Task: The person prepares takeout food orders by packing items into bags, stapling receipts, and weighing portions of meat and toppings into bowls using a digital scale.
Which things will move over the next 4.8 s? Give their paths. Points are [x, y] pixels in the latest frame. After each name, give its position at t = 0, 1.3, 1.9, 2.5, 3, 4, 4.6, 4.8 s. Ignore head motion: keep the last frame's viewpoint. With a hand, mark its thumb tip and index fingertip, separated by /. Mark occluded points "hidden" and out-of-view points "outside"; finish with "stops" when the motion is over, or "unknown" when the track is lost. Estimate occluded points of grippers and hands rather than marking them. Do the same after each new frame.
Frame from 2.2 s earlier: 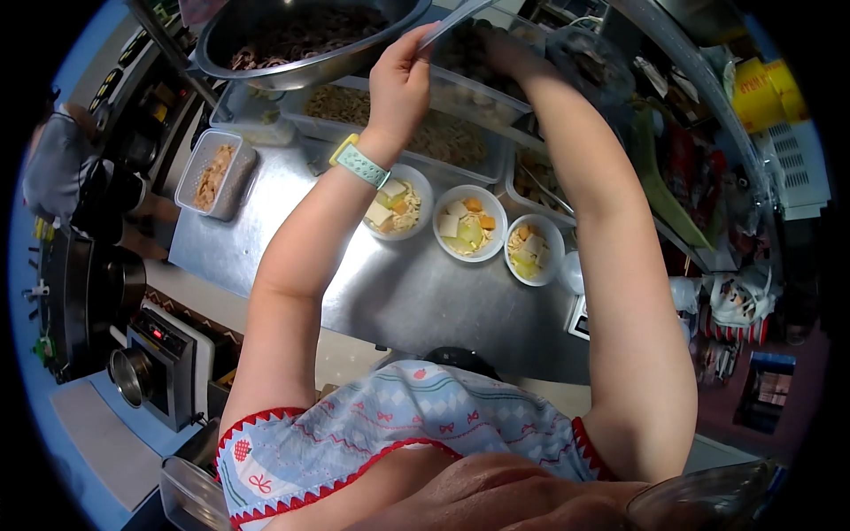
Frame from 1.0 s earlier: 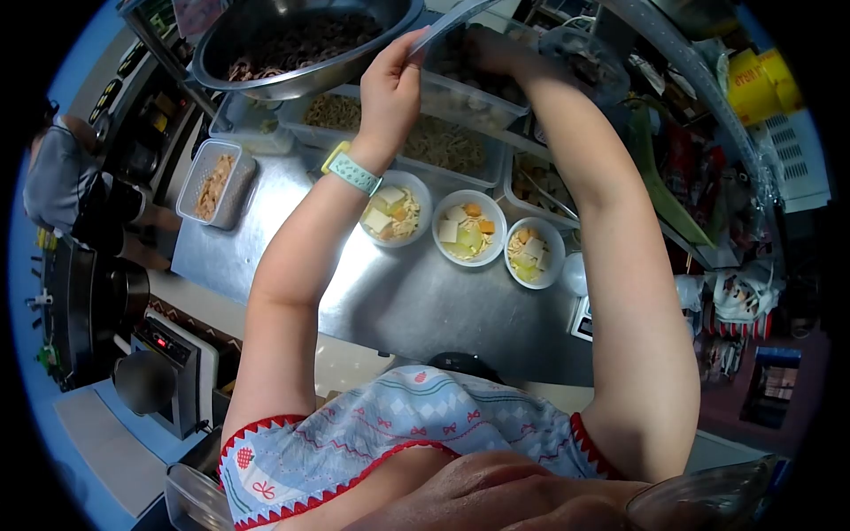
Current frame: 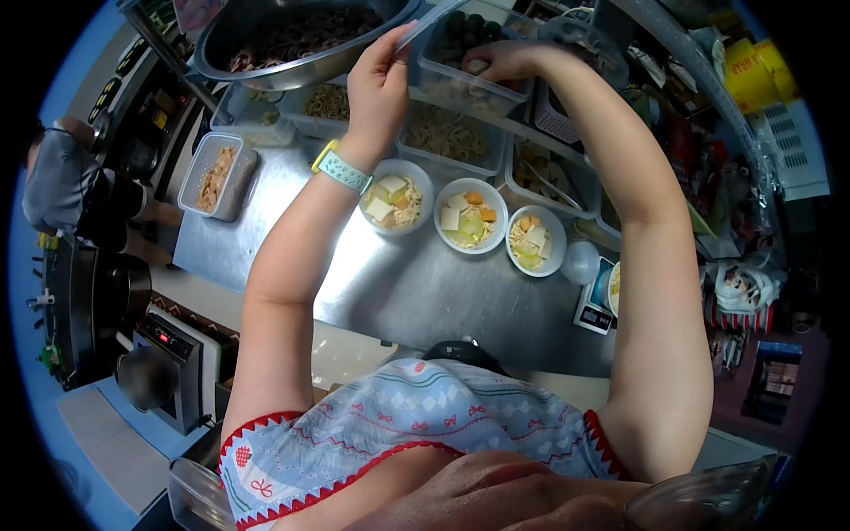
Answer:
clear plastic container lid: [434, 15] hidden hidden hidden hidden hidden [484, 42] [484, 42]
handful of gray meatballs: [478, 66] [675, 407] [625, 308] [621, 310] [627, 309] [627, 309] hidden hidden
left hand: [401, 57]/[414, 31] [514, 125]/[535, 98] [543, 367]/[550, 359] [552, 374]/[558, 365] [553, 371]/[559, 362] [419, 358]/[428, 349] [310, 299]/[312, 289] [282, 268]/[282, 262]
right hand: [472, 90]/[463, 73] [689, 434]/[688, 416] [625, 316]/[625, 304] [632, 311]/[630, 304] [661, 308]/[656, 301] [597, 337]/[608, 321] [587, 334]/[587, 328] [480, 253]/[468, 242]

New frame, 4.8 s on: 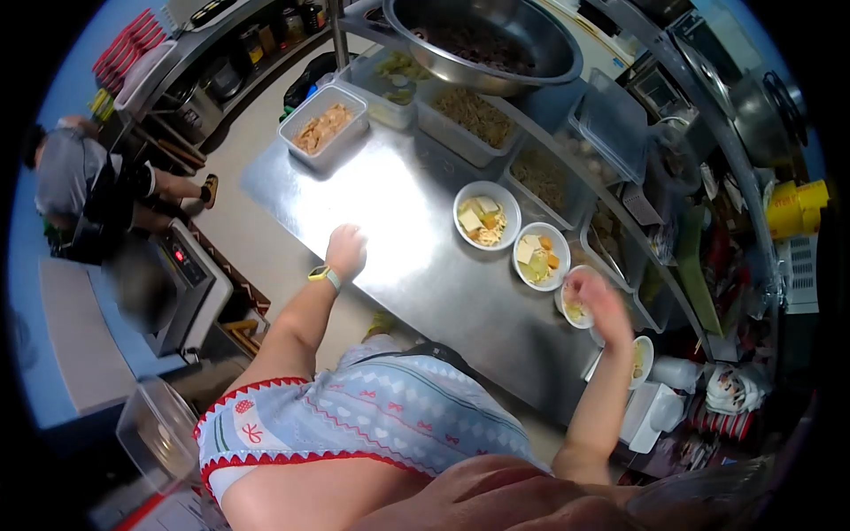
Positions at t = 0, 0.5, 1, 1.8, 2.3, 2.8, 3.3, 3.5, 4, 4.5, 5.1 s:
handful of sliced meat: hidden hidden [457, 41] [498, 34] [505, 21] [558, 35] [676, 328] [665, 357] [651, 352] [675, 366] [637, 360]
left hand: [362, 245]/[365, 239] [355, 239]/[360, 229] [356, 239]/[362, 229] [358, 240]/[365, 230] [358, 240]/[365, 231] [362, 244]/[368, 236] [368, 237]/[366, 227] [486, 286]/[484, 275] [647, 369]/[648, 360] [643, 355]/[645, 350] [640, 356]/[643, 349]
right hand: [581, 290]/[569, 279] [479, 35]/[487, 18] [441, 38]/[454, 22] [491, 9]/[486, 10] outside outside/[568, 10] [697, 305]/[691, 297] [680, 345]/[679, 341] [668, 346]/[666, 344] [686, 360]/[687, 355] [649, 361]/[648, 353]

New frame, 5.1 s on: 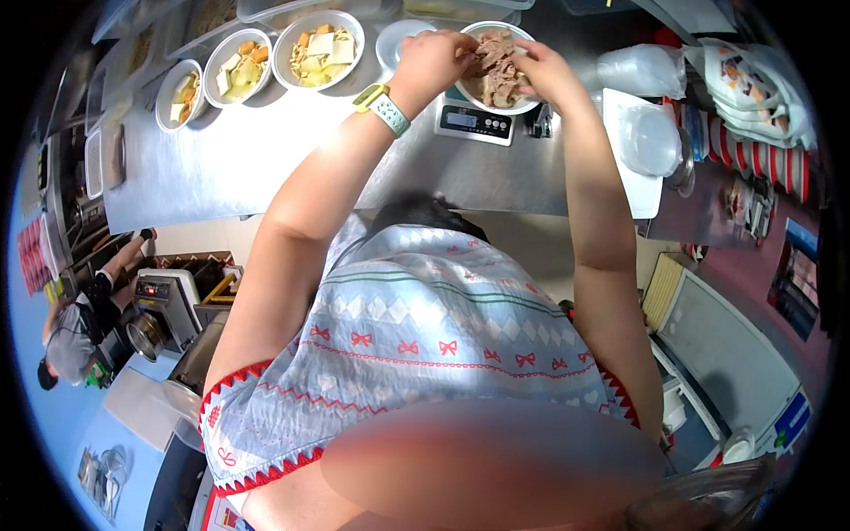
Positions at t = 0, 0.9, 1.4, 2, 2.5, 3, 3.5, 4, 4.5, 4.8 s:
left hand: [470, 57]/[472, 44] [402, 93]/[403, 83] [485, 87]/[489, 77] [474, 102]/[472, 79] [494, 86]/[505, 73] [487, 78]/[489, 64] [492, 90]/[492, 77] [511, 74]/[496, 67] [508, 85]/[497, 73] [493, 89]/[491, 77]
right hand: [510, 56]/[514, 47] [551, 99]/[550, 88] [533, 82]/[530, 72] [522, 84]/[524, 74] [510, 91]/[516, 79] [544, 84]/[542, 81] [507, 89]/[509, 77] [514, 82]/[514, 70] [534, 75]/[531, 64] [550, 95]/[537, 87]

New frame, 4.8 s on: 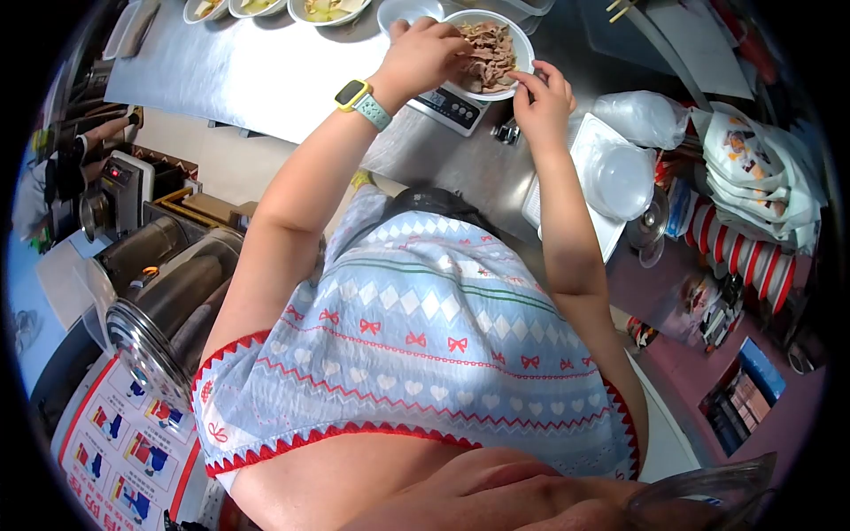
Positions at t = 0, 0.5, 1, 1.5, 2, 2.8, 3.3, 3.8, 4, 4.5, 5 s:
white takeout bowl of food: [485, 54] [478, 60] [298, 256] [290, 283] [283, 290] stops
handful of sliced meat: [486, 56] [475, 58] [301, 251] [291, 280] [283, 286] stops
black dispenser tap lever: hidden hidden hidden [262, 279] [262, 302] [266, 308] stops
left hand: [460, 62]/[463, 52] [435, 74]/[434, 70] [309, 286]/[310, 283] [301, 297]/[301, 297] stops
right hand: [520, 89]/[509, 77] [512, 86]/[510, 81] [318, 236]/[320, 236] [290, 264]/[294, 260] [259, 304]/[263, 306] [298, 290]/[297, 287] [295, 282]/[298, 281] [291, 274]/[292, 272] [294, 278]/[296, 276] [286, 273]/[289, 270] [288, 295]/[288, 290]

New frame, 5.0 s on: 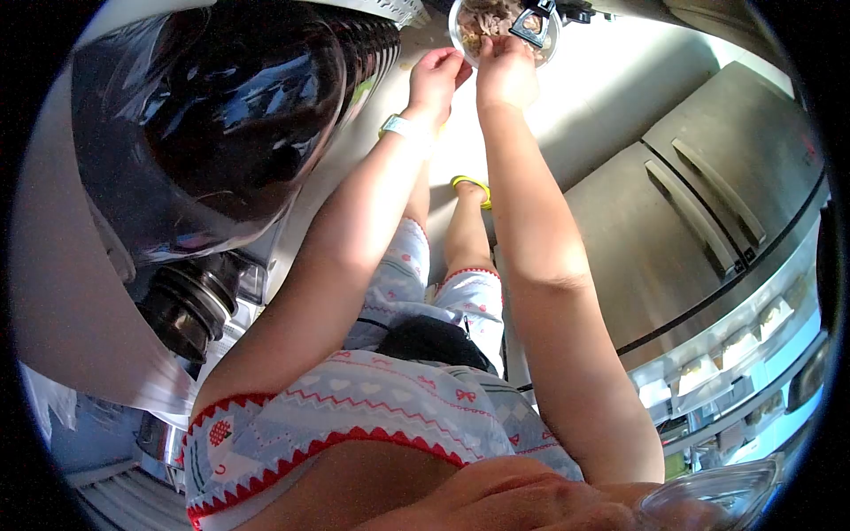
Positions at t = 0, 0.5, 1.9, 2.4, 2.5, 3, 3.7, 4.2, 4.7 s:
white takeout bowl of food: [503, 25] [504, 26] [508, 33] [511, 32] [511, 31] [507, 30] [509, 32] [507, 34] [539, 123]
handful of sliced meat: [489, 21] [490, 20] [498, 36] [502, 35] [500, 34] [500, 36] [507, 34] [505, 40] [539, 123]
left hand: [458, 52]/[460, 52] [460, 54]/[464, 54] [461, 52]/[460, 50] [459, 45]/[460, 45] [460, 47]/[461, 47] [457, 42]/[455, 39] [457, 40]/[458, 36] [457, 39]/[456, 33] [478, 109]/[478, 95]
right hand: [486, 43]/[495, 46] [485, 42]/[495, 47] [546, 73]/[539, 76] [528, 78]/[524, 82] [527, 77]/[524, 81] [557, 79]/[544, 77] [592, 51]/[584, 45] [556, 43]/[556, 42] [581, 161]/[579, 153]

